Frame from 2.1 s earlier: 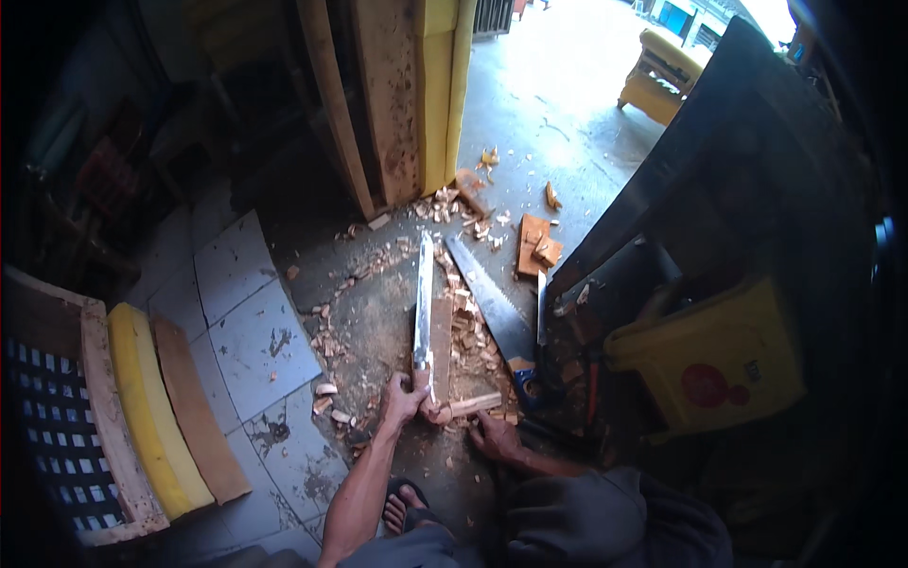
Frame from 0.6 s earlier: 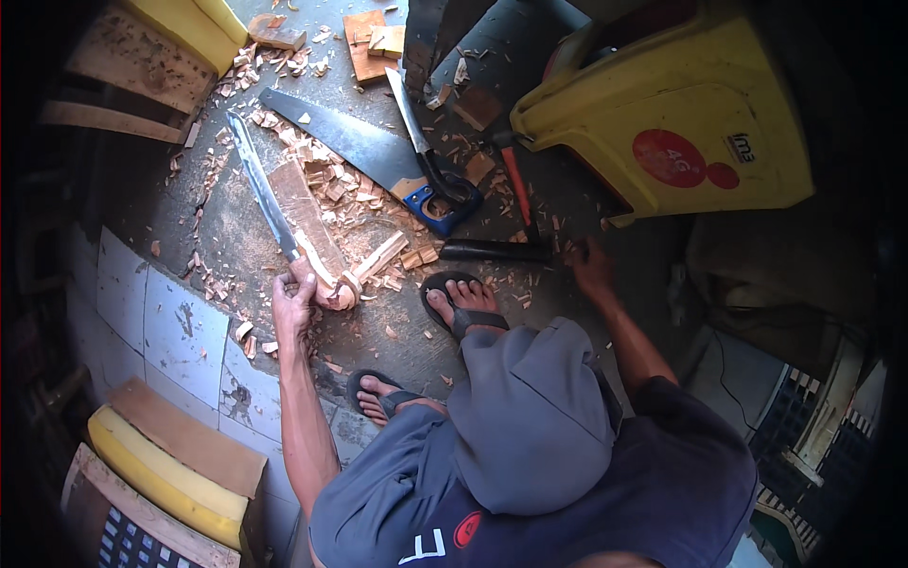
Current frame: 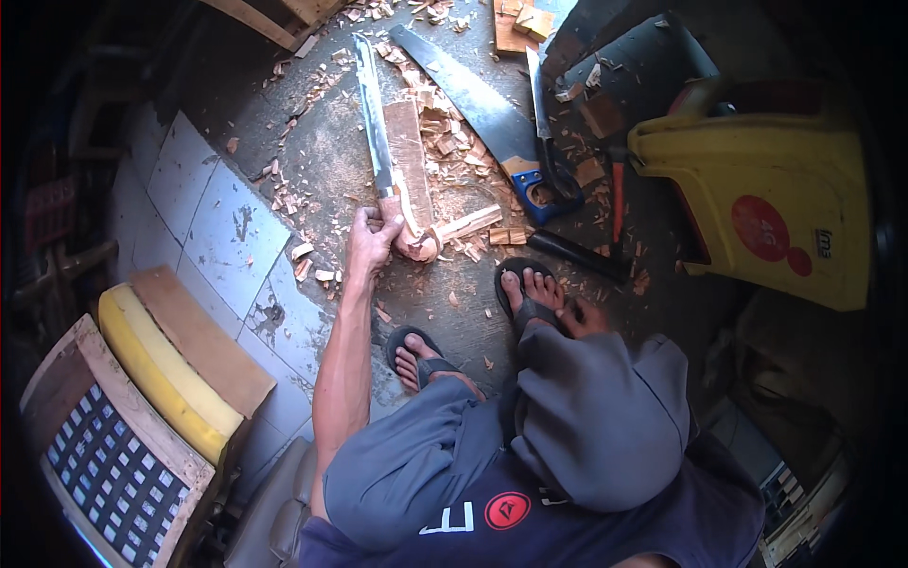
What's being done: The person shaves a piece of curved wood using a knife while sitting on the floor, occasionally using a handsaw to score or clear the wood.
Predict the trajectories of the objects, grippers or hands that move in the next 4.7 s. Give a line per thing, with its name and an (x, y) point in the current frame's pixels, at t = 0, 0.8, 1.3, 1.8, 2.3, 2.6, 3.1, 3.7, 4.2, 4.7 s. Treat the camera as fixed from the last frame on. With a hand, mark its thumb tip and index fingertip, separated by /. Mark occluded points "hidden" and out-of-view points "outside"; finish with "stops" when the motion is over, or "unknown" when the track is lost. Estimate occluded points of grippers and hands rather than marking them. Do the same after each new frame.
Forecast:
machete with light wooden handle: (380, 159) (382, 149) (384, 148) (399, 145) (384, 151) (379, 151) (376, 152) (385, 151) stops
left hand: (401, 217)/(385, 215) (409, 215)/(390, 213) (411, 213)/(391, 212) (423, 207)/(405, 205) (411, 213)/(392, 212) (404, 214)/(386, 213) (404, 213)/(385, 212) (414, 214)/(395, 213) stops
right hand: (560, 310)/(568, 309) (531, 428)/(545, 395) (536, 434)/(546, 399) (546, 433)/(553, 398) (545, 440)/(545, 401) (545, 440)/(543, 400) (553, 314)/(560, 300) (505, 71)/(509, 72) (423, 182)/(415, 172) (416, 184)/(417, 179)

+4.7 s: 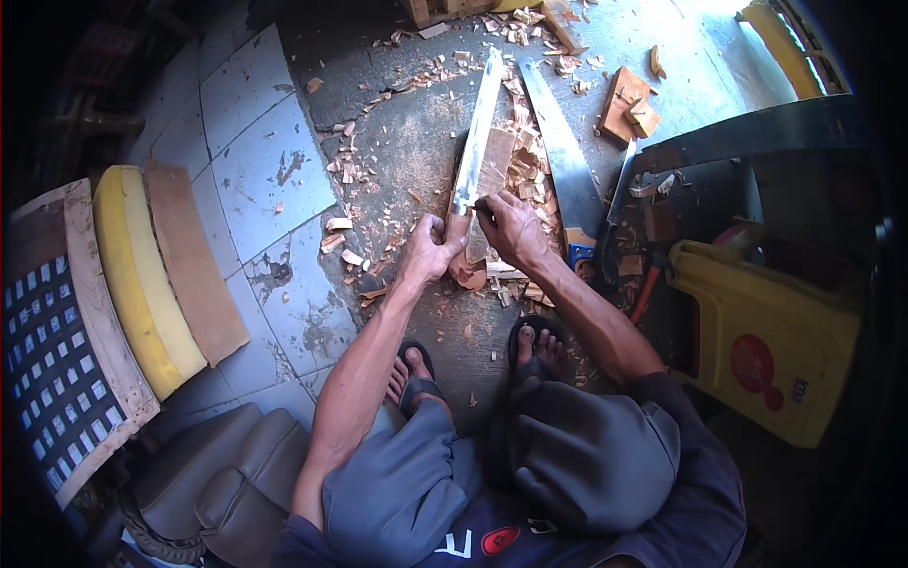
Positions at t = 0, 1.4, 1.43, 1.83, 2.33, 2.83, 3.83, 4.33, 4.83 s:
machete with light wooden handle: (468, 172) (466, 183) (458, 178) (351, 186) (360, 187) stops
knife with curved black handle: (616, 207) (616, 207) (616, 207) (616, 207) (613, 217) (529, 247) (481, 248) stops
curved piece of wood: (470, 267) (470, 267) (470, 267) (470, 267) (486, 234) (472, 242) (469, 239) (465, 237) (462, 237)
small dark pencil: (481, 207) (522, 227) (522, 229) hidden hidden hidden hidden (509, 279) (489, 215)
left hand: (463, 239)/(443, 230) (452, 237)/(434, 226) (447, 236)/(428, 226) (365, 238)/(340, 233) (462, 238)/(452, 205) (448, 237)/(435, 201) (480, 249)/(465, 205) (477, 250)/(460, 205) (481, 253)/(468, 206)
right hand: (483, 214)/(485, 209) (529, 234)/(522, 220) (534, 241)/(529, 223) (572, 275)/(583, 254) (601, 272)/(621, 264) (528, 292)/(520, 277) (493, 309)/(482, 294) (505, 286)/(503, 275) (487, 224)/(489, 213)

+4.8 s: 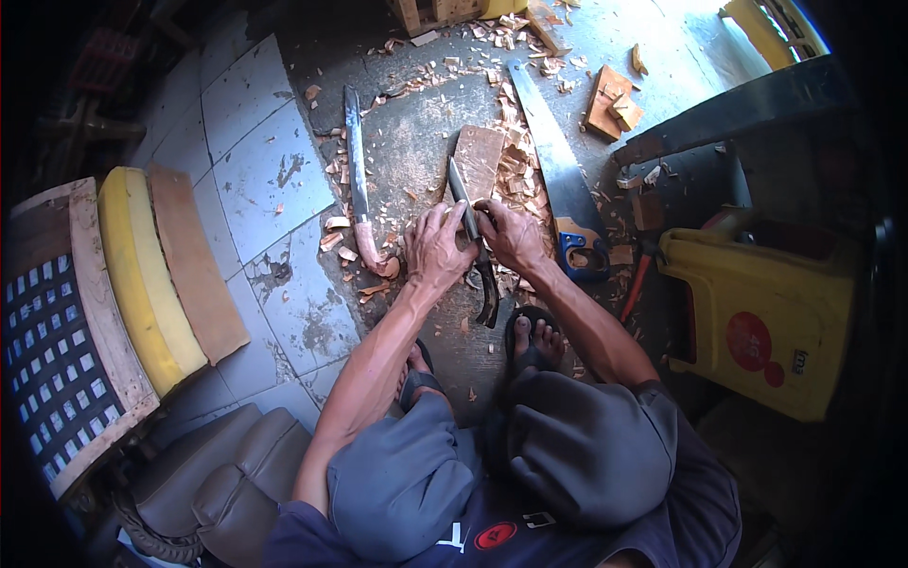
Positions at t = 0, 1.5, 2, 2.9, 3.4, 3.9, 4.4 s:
knife with curved black handle: (472, 234) (474, 234) (535, 223) (546, 216) stops
handsaw with blue handle: (558, 168) (558, 168) (558, 168) (579, 163) (510, 213) (503, 214) (499, 216)
curved piece of wood: (454, 222) (456, 219) (456, 221) (463, 170) (468, 161) (465, 159) (459, 160)
small dark pencil: (481, 210) (496, 242) hidden hidden hidden hidden hidden
left hand: (474, 247)/(461, 202) (476, 243)/(458, 201) (441, 238)/(430, 204) (440, 186)/(431, 153) (450, 161)/(434, 164) (451, 161)/(438, 165) (453, 163)/(439, 172)
right hand: (479, 219)/(481, 208) (494, 256)/(498, 251) (533, 245)/(540, 234) (605, 247)/(616, 232) (526, 295)/(537, 294) (522, 301)/(537, 303) (526, 304)/(537, 306)

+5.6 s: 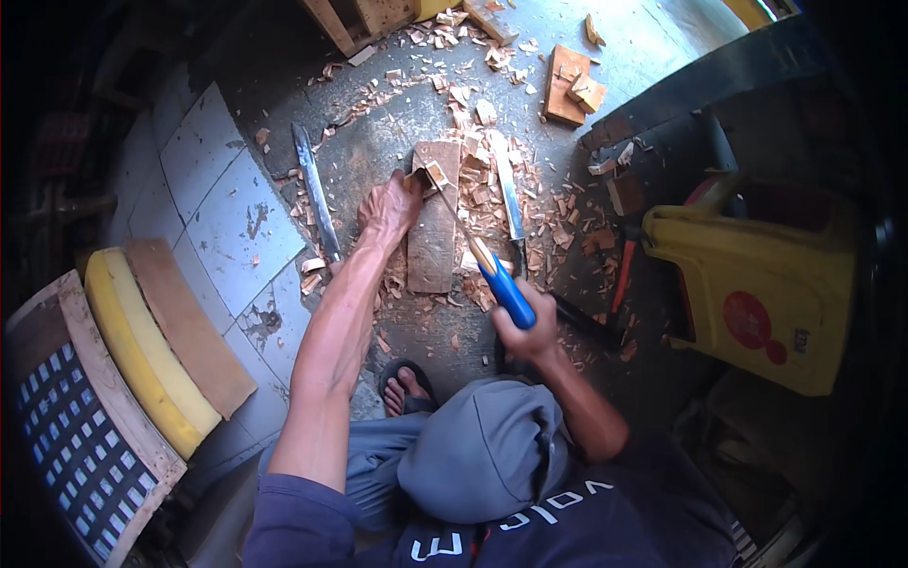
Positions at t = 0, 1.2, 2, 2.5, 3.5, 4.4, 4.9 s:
handsaw with blue handle: (463, 227) (448, 183) (474, 241) (478, 254) (466, 225) (521, 299) (498, 264)
curved piece of wood: (420, 182) (421, 175) (420, 183) (420, 189) (421, 186) (424, 199) (426, 196)
left hand: (415, 180)/(402, 188) (422, 171)/(405, 176) (420, 179)/(410, 179) (419, 187)/(410, 183) (421, 192)/(417, 187) stops
right hand: (502, 322)/(513, 318) (491, 273)/(495, 270) (512, 336)/(520, 332) (515, 338)/(523, 334) (510, 325)/(517, 318) (545, 368)/(548, 355) (534, 350)/(535, 332)

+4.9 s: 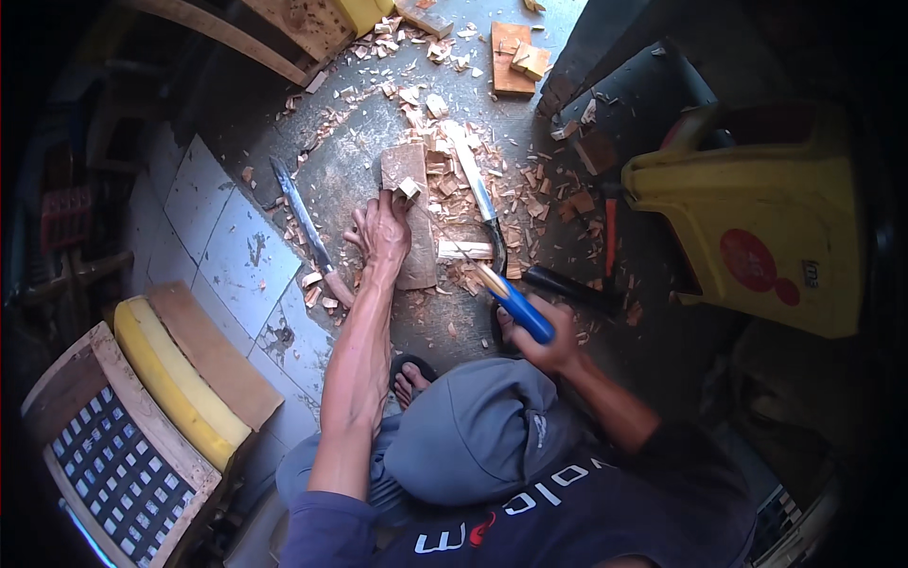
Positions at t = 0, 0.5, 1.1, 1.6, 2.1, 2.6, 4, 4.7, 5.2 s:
handsaw with blue handle: (457, 248) (405, 188) (443, 242) (456, 251) (454, 253) (456, 255) (429, 219) (437, 222) (483, 277)
left hand: (393, 201)/(387, 195) (404, 202)/(394, 196) (397, 208)/(383, 198) (398, 219)/(384, 195) (394, 207)/(389, 200) (395, 208)/(394, 201) (401, 212)/(401, 204) (398, 207)/(400, 197) (400, 203)/(400, 195)
right hand: (516, 326)/(515, 308) (460, 264)/(466, 257) (488, 316)/(499, 310) (499, 326)/(505, 321) (501, 325)/(505, 320) (501, 327)/(501, 310) (481, 298)/(488, 289) (493, 306)/(498, 299) (521, 339)/(523, 328)

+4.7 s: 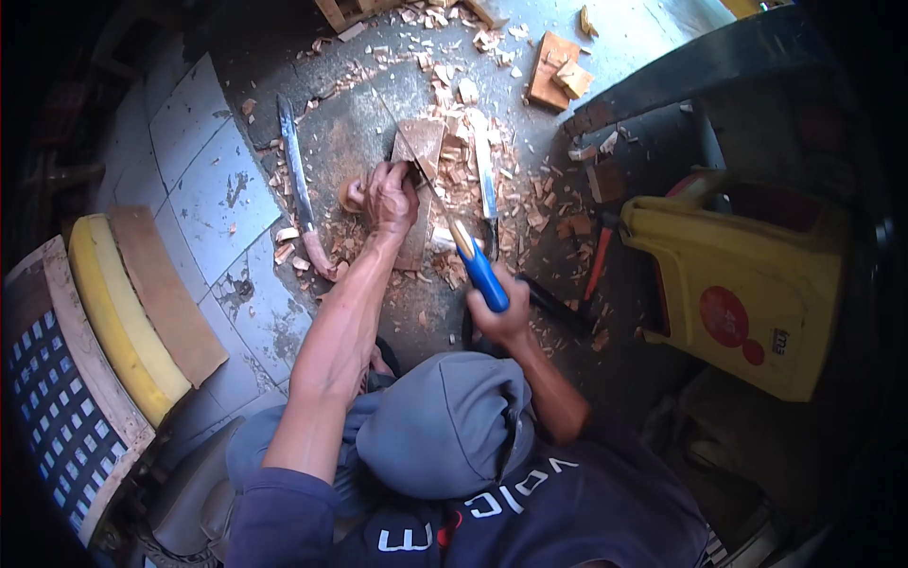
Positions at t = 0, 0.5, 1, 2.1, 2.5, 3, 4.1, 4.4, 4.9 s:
handsaw with blue handle: (443, 206) (475, 273) (456, 232) (444, 205) (466, 228) (465, 228) (460, 225) (455, 225) (459, 241)
left hand: (401, 179)/(406, 170) (404, 176)/(406, 168) (405, 174)/(406, 167) (406, 174)/(409, 169) (406, 163)/(402, 162) (402, 174)/(383, 167) (397, 181)/(397, 177) stops
right hand: (478, 304)/(484, 298) (500, 342)/(504, 333) (488, 314)/(492, 304) (468, 288)/(478, 284) (500, 323)/(507, 321) (509, 320)/(514, 315) (503, 326)/(509, 327) (496, 323)/(502, 322) (494, 330)/(499, 323)

